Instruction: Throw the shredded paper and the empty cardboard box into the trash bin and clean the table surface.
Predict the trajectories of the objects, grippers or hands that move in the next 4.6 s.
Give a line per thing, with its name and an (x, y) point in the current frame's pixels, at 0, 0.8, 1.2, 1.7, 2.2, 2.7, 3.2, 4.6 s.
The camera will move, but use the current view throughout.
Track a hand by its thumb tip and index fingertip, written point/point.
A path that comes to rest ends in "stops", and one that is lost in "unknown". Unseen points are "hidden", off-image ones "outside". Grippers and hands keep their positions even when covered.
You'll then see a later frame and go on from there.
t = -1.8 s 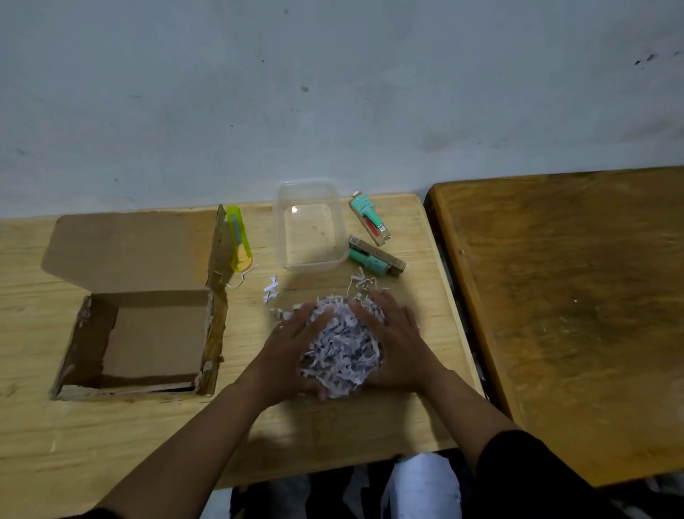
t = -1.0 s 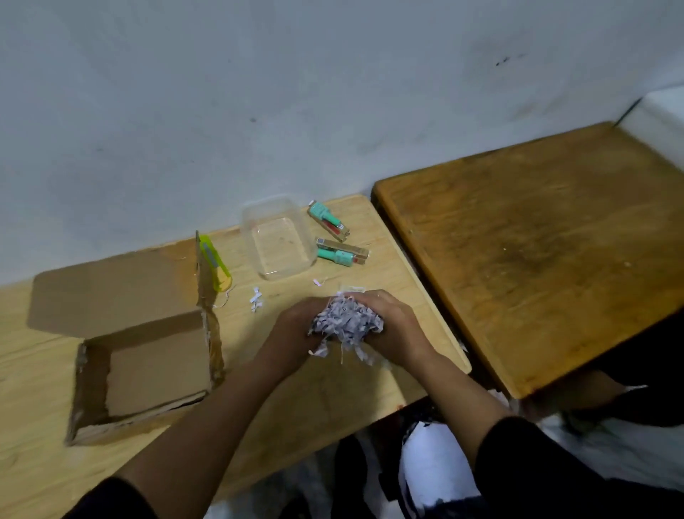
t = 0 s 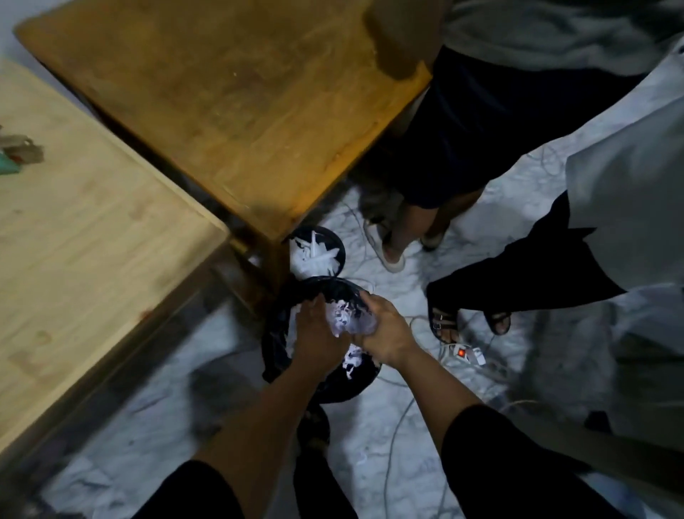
pile of shredded paper: (344, 321) (323, 340) stops
small paper scraps: outside outside outside outside outside outside outside (90, 295)
left hand: (346, 328)/(317, 293) (315, 254)/(298, 241) (43, 155)/outside outside outside outside outside outside
right hand: (344, 334)/(361, 289) (337, 226)/(349, 188) (118, 143)/(138, 81) outside/(26, 232) outside outside outside (75, 283)/(68, 288)

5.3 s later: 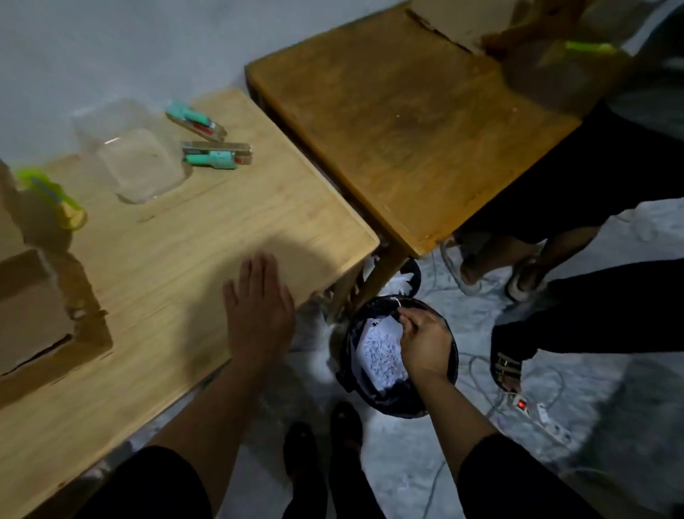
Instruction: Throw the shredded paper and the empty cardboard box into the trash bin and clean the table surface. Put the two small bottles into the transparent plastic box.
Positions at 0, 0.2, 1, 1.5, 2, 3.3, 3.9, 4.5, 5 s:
open cardboard box: (32, 294) (32, 294) (32, 294) (32, 294) (8, 295) (458, 293) (422, 366) (422, 366) hidden
left hand: (284, 289)/(269, 264) (286, 288)/(270, 260) (273, 245)/(248, 219) outside outside (426, 378)/(401, 288) (450, 330)/(439, 292) (440, 125)/(400, 68) outside
right hand: (405, 318)/(401, 311) (405, 327)/(412, 309) (357, 235)/(368, 188) (119, 221)/(119, 143) outside/(28, 290) (448, 410)/(519, 355) (477, 363)/(504, 327) (514, 146)/(553, 73) outside

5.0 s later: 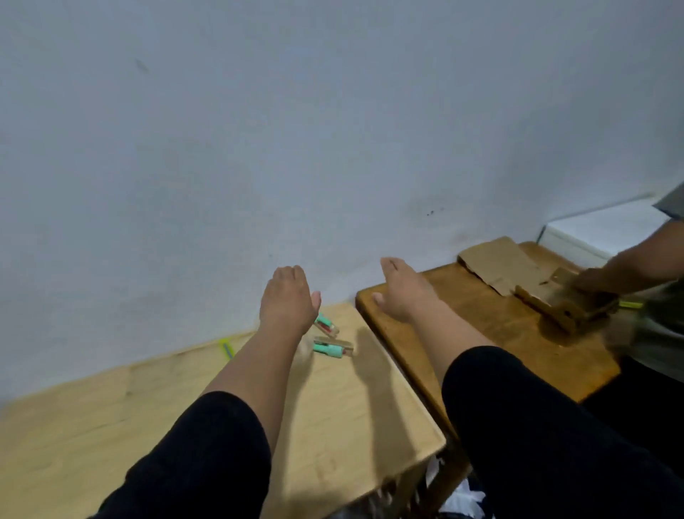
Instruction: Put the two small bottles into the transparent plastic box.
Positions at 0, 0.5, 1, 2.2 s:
pair of small teal bottles: (329, 338) (329, 338) (329, 338) (290, 321)
left hand: (316, 286)/(296, 274) (284, 335)/(252, 314) (300, 352)/(257, 331) (304, 350)/(259, 331)
right hand: (372, 290)/(385, 252) (328, 339)/(334, 301) (329, 345)/(339, 315) (288, 331)/(303, 306)

